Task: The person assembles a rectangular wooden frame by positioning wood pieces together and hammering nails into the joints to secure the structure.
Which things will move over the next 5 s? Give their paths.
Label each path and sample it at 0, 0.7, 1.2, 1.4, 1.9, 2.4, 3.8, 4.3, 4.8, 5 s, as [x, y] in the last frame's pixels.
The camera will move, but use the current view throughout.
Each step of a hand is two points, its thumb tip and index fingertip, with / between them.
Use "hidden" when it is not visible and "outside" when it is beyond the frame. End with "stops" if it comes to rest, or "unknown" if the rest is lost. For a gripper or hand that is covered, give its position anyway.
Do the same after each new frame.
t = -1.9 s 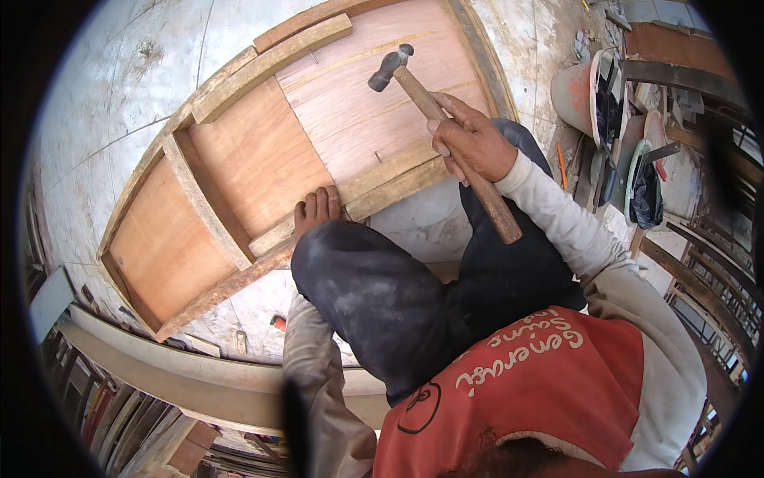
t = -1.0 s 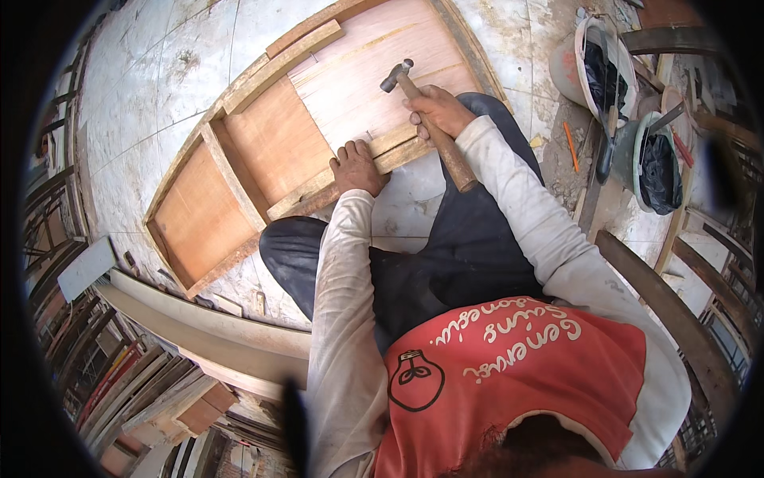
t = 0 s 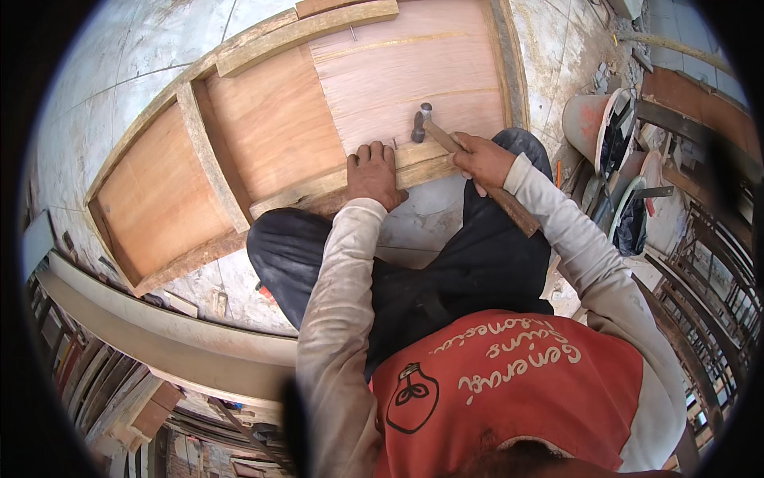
ball-peen hammer with wooden handle: [466, 159] [467, 164] [528, 212] [499, 228] [498, 236] [498, 236] hidden [487, 220] [514, 208] [519, 236]
steel nail: hidden hidden hidden hidden hidden hidden [522, 237] [209, 352] [416, 150] [398, 165]
left hand: [399, 190]/[384, 152] [356, 208]/[354, 162] [344, 181]/[335, 137] [345, 166]/[332, 128] [384, 197]/[373, 167] [394, 216]/[384, 183] [537, 269]/[534, 260] [201, 380]/[177, 351] [430, 176]/[430, 166] [418, 176]/[417, 168]
right hand: [453, 156]/[453, 155] [458, 156]/[449, 147] [519, 229]/[532, 209] [498, 242]/[505, 227] [606, 184]/[605, 179] [605, 185]/[606, 182] [544, 243]/[550, 225] [476, 233]/[487, 224] [501, 259]/[509, 251] [504, 265]/[507, 253]

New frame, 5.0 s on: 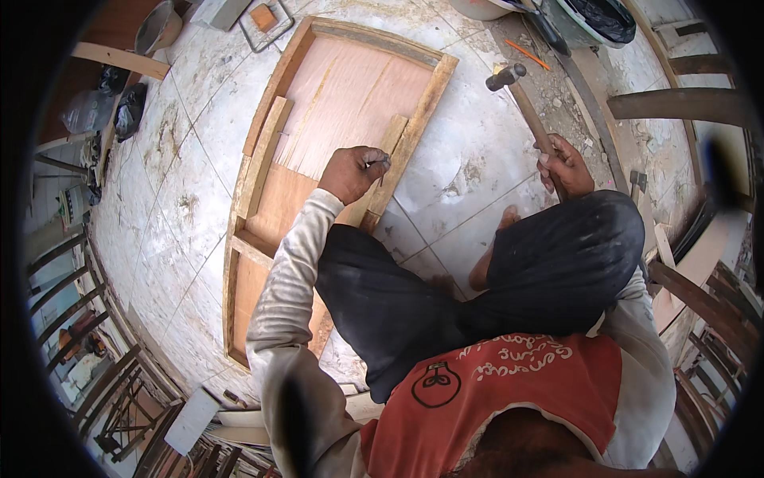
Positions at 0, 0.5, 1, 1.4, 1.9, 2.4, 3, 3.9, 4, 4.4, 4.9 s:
ball-peen hammer with wooden handle: [534, 125] [453, 193] [459, 170] [475, 163] [488, 157] [472, 166] [451, 181] [509, 131] [509, 119] [523, 77] [508, 73]
steel nail: [382, 172] [382, 188] [382, 185] [386, 184] [389, 181] [389, 185] [388, 186] [383, 192] stops
left hand: [384, 165]/[383, 162] [377, 185]/[378, 183] [379, 188]/[381, 182] [380, 190]/[381, 183] [384, 188]/[384, 182] [382, 191]/[382, 184] [379, 195]/[382, 187] [372, 237]/[344, 218] [377, 238]/[341, 219] [381, 222]/[344, 213] [384, 215]/[349, 210]
right hand: [539, 160]/[536, 148] [463, 222]/[460, 203] [455, 215]/[454, 195] [468, 183]/[462, 182] [475, 172]/[470, 178] [462, 187]/[462, 191] [446, 205]/[452, 209] [514, 118]/[495, 116] [505, 112]/[491, 113] [504, 79]/[506, 79] [500, 78]/[501, 74]

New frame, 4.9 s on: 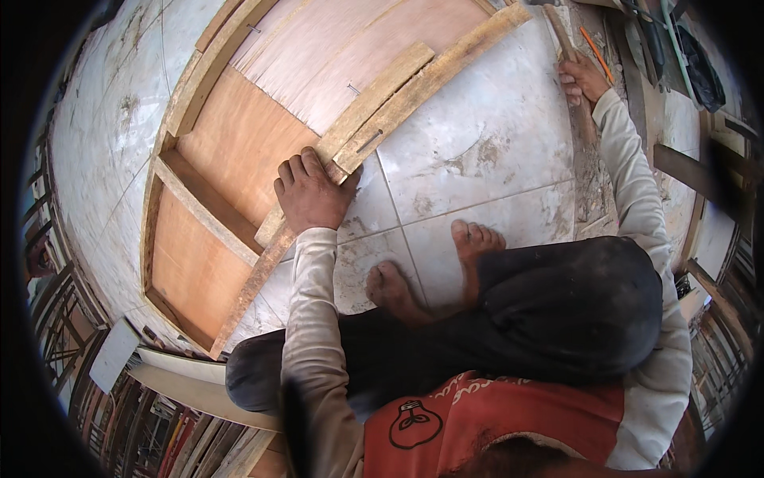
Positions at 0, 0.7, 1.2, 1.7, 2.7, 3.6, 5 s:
ball-peen hammer with wooden handle: [571, 60] outside [278, 106] [555, 53] [504, 160] stops
left hand: [354, 169]/[310, 151] [267, 111]/[258, 111] [269, 122]/[263, 117] [264, 125]/[248, 115] [330, 171]/[299, 134] [351, 168]/[318, 143] [339, 166]/[312, 158]
right hand: [558, 60]/[560, 57] outside [240, 156]/[266, 142] [501, 51]/[482, 59] [362, 155]/[355, 145] [380, 164]/[359, 143] [609, 146]/[613, 142]

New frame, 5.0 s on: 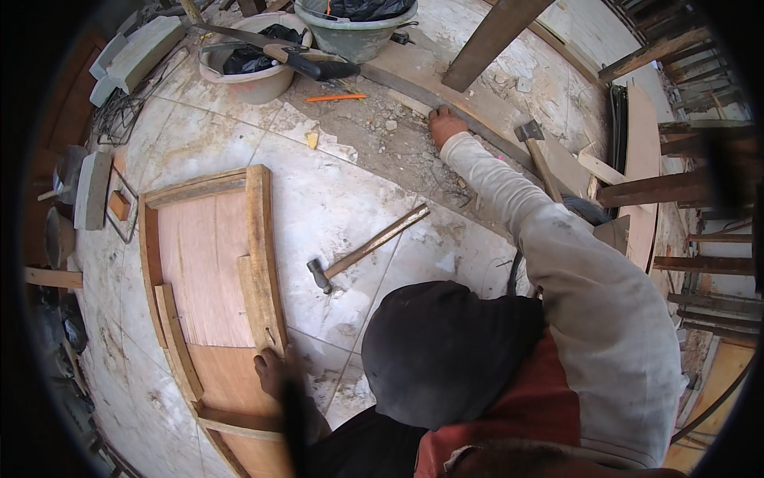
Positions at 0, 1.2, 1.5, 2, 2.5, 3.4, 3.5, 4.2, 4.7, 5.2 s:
ball-peen hammer with wooden handle: [368, 245] [368, 245] [368, 245] [368, 245] [360, 253] [314, 258] [308, 211] [320, 134] [319, 167] [388, 218]
short thin wood scrap: [417, 106] [349, 308] [317, 314] stops
left hand: [291, 347]/[274, 355] [294, 342]/[277, 346] [291, 344]/[274, 349] [295, 344]/[280, 351] [297, 349]/[277, 352] [296, 354]/[268, 361] [298, 352]/[270, 360] [300, 352]/[272, 362] [295, 364]/[267, 366] [231, 329]/[220, 316]
right hand: [436, 123]/[437, 116] [378, 302]/[364, 286] [348, 320]/[330, 299] [349, 298]/[330, 283] [368, 256]/[365, 247] [297, 253]/[303, 259] [298, 207]/[303, 215] [312, 153]/[316, 142] [306, 181]/[310, 169] [380, 227]/[386, 222]

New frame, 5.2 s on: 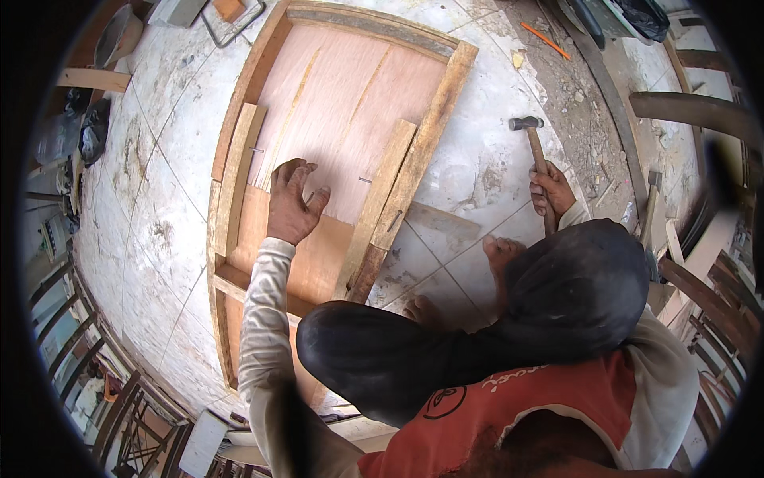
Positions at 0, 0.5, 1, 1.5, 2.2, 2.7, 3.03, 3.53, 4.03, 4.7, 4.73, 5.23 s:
ball-peen hammer with wooden handle: [541, 170] [510, 206] [512, 223] [412, 280] [473, 210] [495, 240] [478, 241] [472, 219] [540, 211] [439, 241] [442, 241] [468, 202]
left hand: [320, 187]/[313, 168] [419, 14]/[405, 0] [407, 8]/outside [418, 4]/outside [407, 9]/outside outside outside [423, 7]/[400, 2] [409, 10]/[398, 2] [411, 10]/[406, 9] [411, 9]/[406, 8] [405, 7]/[400, 5]
right hand: [530, 172]/[533, 171] [508, 209]/[501, 205] [506, 233]/[502, 230] [444, 291]/[444, 263] [469, 255]/[473, 231] [489, 228]/[473, 236] [478, 232]/[465, 238] [480, 255]/[484, 231] [517, 229]/[523, 231] [466, 258]/[472, 250] [469, 259]/[474, 250] [488, 243]/[495, 236]

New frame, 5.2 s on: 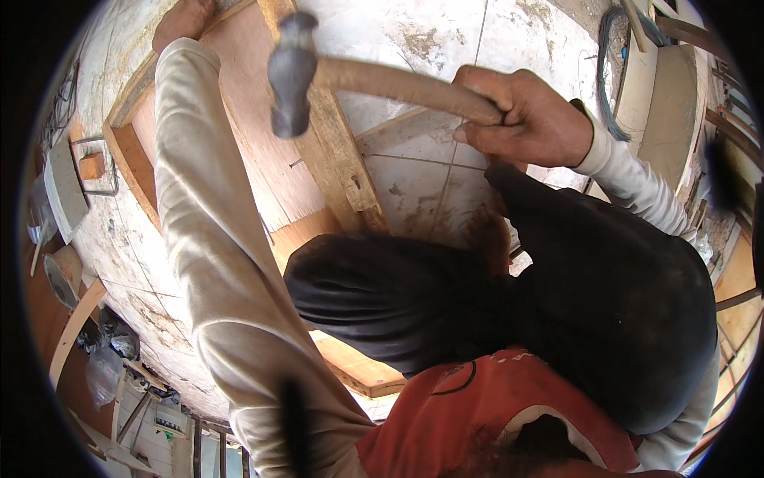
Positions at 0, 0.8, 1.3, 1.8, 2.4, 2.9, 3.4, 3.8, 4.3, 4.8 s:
ball-peen hammer with wooden handle: [406, 88] [420, 77] outside [428, 159] outside [463, 24] [451, 23] [443, 21] [434, 10] [445, 11]
left hand: [199, 1]/[195, 4] outside outside/[206, 0] outside outside/[210, 2] outside/[210, 3] [243, 244]/[235, 239] [346, 262]/[332, 258] [359, 262]/[351, 258] [314, 225]/[302, 224]
right hand: [468, 115]/[469, 100] [477, 114]/[474, 97] [492, 43]/[505, 48] [474, 134]/[468, 119] [470, 109]/[477, 100] [463, 60]/[472, 55] [458, 47]/[475, 36] [442, 41]/[461, 25] [439, 29]/[454, 15] [445, 98]/[431, 76]

